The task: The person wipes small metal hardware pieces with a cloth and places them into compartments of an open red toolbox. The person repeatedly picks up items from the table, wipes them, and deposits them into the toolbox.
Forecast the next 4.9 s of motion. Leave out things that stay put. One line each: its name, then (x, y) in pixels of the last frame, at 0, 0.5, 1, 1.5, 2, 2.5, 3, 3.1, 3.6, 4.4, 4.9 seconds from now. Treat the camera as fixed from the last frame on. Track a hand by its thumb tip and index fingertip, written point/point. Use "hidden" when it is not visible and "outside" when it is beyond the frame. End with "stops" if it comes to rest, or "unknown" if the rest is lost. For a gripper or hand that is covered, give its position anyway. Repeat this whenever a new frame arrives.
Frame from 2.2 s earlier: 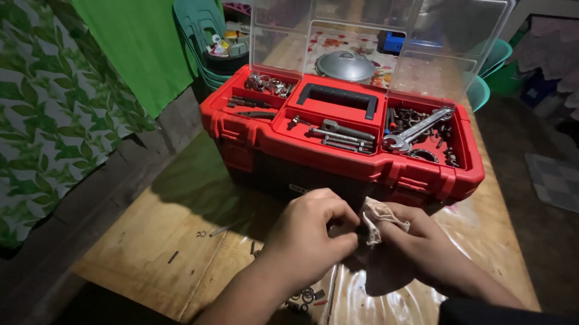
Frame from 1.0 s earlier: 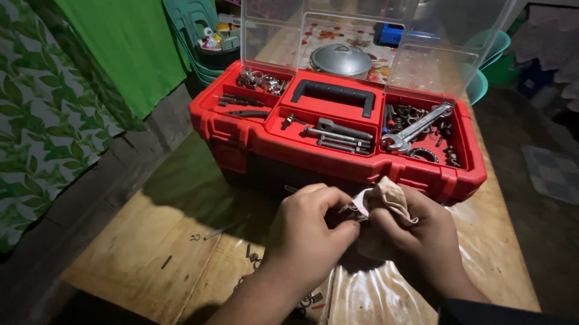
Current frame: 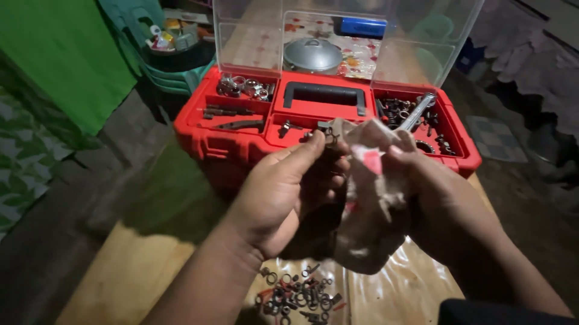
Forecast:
stained white and pink cloth: (373, 191) (306, 188) (263, 192) (240, 198) (281, 182) (228, 194) (245, 184) (248, 188) (258, 188) (269, 192) (278, 202)
black spring hose clamp: (329, 138) (276, 146) (252, 140) (225, 133) (194, 126) hidden hidden hidden hidden (199, 118) (199, 118)
left hand: (322, 135)/(341, 151) (271, 153)/(293, 157) (243, 183)/(249, 197) (224, 179)/(233, 197) (174, 125)/(207, 131) (212, 170)/(228, 154) (207, 142)/(203, 145) (182, 116)/(173, 117) (203, 106)/(201, 102) (188, 108)/(204, 111) (189, 105)/(203, 105)
right hand: (389, 155)/(364, 154) (329, 161)/(308, 192) (268, 195)/(263, 188) (255, 215)/(245, 193) (313, 125)/(287, 133) (248, 169)/(244, 158) (255, 169)/(253, 164) (255, 171)/(254, 159) (265, 169)/(263, 165) (276, 169)/(269, 164) (284, 181)/(280, 182)

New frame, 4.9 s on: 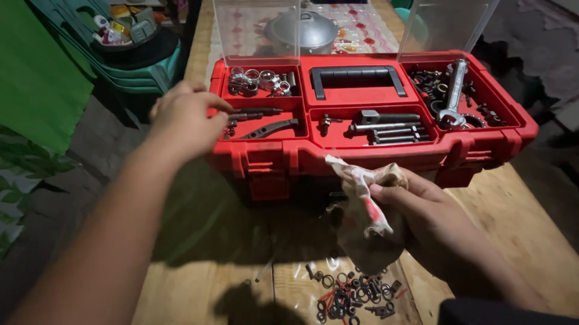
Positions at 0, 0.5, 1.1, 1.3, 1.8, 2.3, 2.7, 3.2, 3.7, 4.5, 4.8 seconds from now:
stained white and pink cloth: (369, 215) (393, 247) (413, 287) (416, 291) (425, 259) (420, 230) (408, 227) (411, 203) (407, 209) (385, 130) (386, 137)
left hand: (222, 113)/(233, 110) (197, 207)/(189, 200) outside (241, 315)/(242, 317) (301, 241)/(296, 222) (389, 235)/(394, 214) (386, 231)/(391, 205) (383, 191)/(389, 170) (391, 185)/(386, 177) (232, 69)/(229, 69) (227, 76)/(224, 81)
right hand: (371, 191)/(367, 193) (391, 224)/(391, 224) (405, 268)/(406, 271) (408, 273)/(406, 274) (417, 241)/(405, 236) (421, 224)/(410, 217) (397, 218)/(399, 228) (414, 171)/(399, 175) (392, 191)/(389, 199) (384, 102)/(380, 111) (382, 111)/(388, 121)

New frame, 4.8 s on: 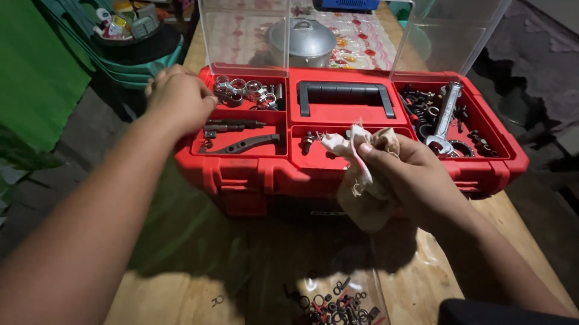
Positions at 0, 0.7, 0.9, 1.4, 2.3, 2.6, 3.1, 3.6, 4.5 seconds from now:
stained white and pink cloth: (366, 176) (401, 217) (421, 232) (436, 312) outside outside (451, 323) (421, 291) (393, 287)
thin silvery tube: hidden hidden hidden hidden (236, 299) (251, 301) (249, 295) (239, 288) (239, 288)
left hand: (215, 98)/(213, 102) (184, 152)/(164, 138) (225, 237)/(193, 232) (283, 304)/(258, 279) (231, 311)/(228, 297) outside/(244, 319) (254, 321)/(243, 306) (249, 318)/(251, 311) (377, 279)/(382, 254)
right hand: (364, 149)/(369, 161) (412, 195)/(396, 188) (431, 206)/(414, 199) (433, 285)/(441, 296) (456, 312)/(454, 319) (450, 312)/(452, 320) (440, 299)/(437, 303) (412, 267)/(412, 274) (381, 265)/(379, 272)

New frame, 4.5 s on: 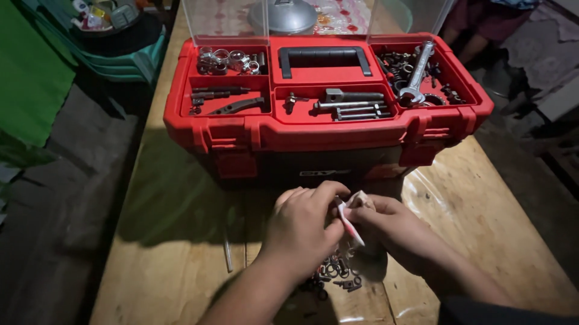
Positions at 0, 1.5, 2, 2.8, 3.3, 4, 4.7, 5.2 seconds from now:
stained white and pink cloth: (357, 226) (381, 223) (406, 222) (424, 203) (434, 199) (452, 180) (506, 136) (498, 156)
left hand: (342, 219)/(345, 198) (362, 208)/(365, 193) (383, 212)/(395, 187) (413, 175)/(415, 160) (420, 182)/(424, 170) (437, 136)/(459, 167) (490, 86)/(485, 93) (453, 72)/(455, 76)
right hand: (349, 211)/(347, 217) (372, 204)/(373, 205) (392, 205)/(392, 214) (434, 173)/(419, 180) (428, 174)/(425, 192) (444, 164)/(441, 161) (516, 113)/(522, 125) (519, 130)/(515, 132)

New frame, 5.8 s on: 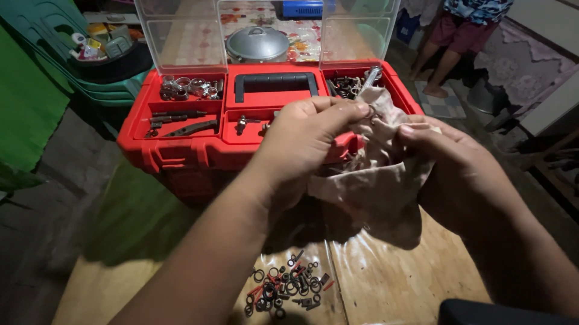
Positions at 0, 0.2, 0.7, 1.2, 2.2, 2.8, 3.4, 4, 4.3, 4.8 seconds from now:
stained white and pink cloth: (375, 172) (377, 164) (351, 184) (354, 186) (316, 211) (267, 219) (221, 245) (151, 253) (153, 235) (135, 241)
small wire ring clip: (370, 111) (371, 106) (376, 128) (362, 123) hidden hidden hidden hidden hidden hidden
left hand: (366, 110)/(368, 114) (366, 102)/(369, 113) (368, 119)/(368, 123) (357, 123)/(356, 123) (329, 146)/(324, 144) (261, 153)/(264, 152) (219, 179)/(227, 181) (144, 164)/(151, 160) (119, 155)/(128, 158) (123, 149)/(132, 152)
right hand: (402, 134)/(395, 131) (432, 104)/(387, 137) (382, 142)/(375, 140) (397, 119)/(371, 118) (346, 141)/(333, 149) (285, 160)/(281, 148) (255, 195)/(247, 193) (195, 182)/(188, 173) (174, 166)/(163, 165) (159, 166)/(151, 167)

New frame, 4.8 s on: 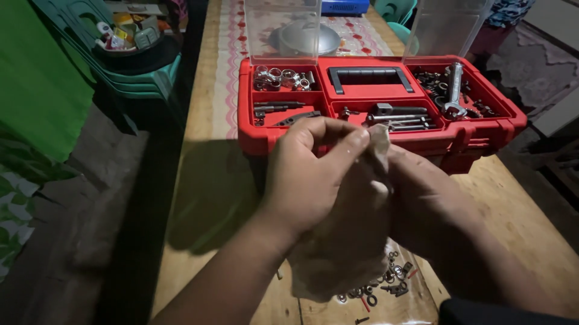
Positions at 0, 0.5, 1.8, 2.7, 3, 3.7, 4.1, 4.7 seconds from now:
stained white and pink cloth: (348, 221) (349, 218) (317, 195) (367, 226) (408, 240) (485, 271) (480, 276) (472, 271)
short black threaded stud: hidden hidden hidden hidden hidden (353, 265) (353, 265) (412, 251)
left hand: (364, 133)/(362, 136) (358, 150)/(351, 147) (251, 76)/(239, 65) (204, 155)/(201, 159) (254, 234)/(238, 236) (320, 272)/(313, 266) (347, 272)/(330, 255) (414, 260)/(403, 240)
right hand: (379, 149)/(352, 151) (369, 166)/(357, 167) (347, 149)/(331, 148) (387, 179)/(372, 180) (428, 200)/(416, 202) (498, 237)/(476, 236) (492, 245)/(477, 246) (467, 225)/(467, 231)

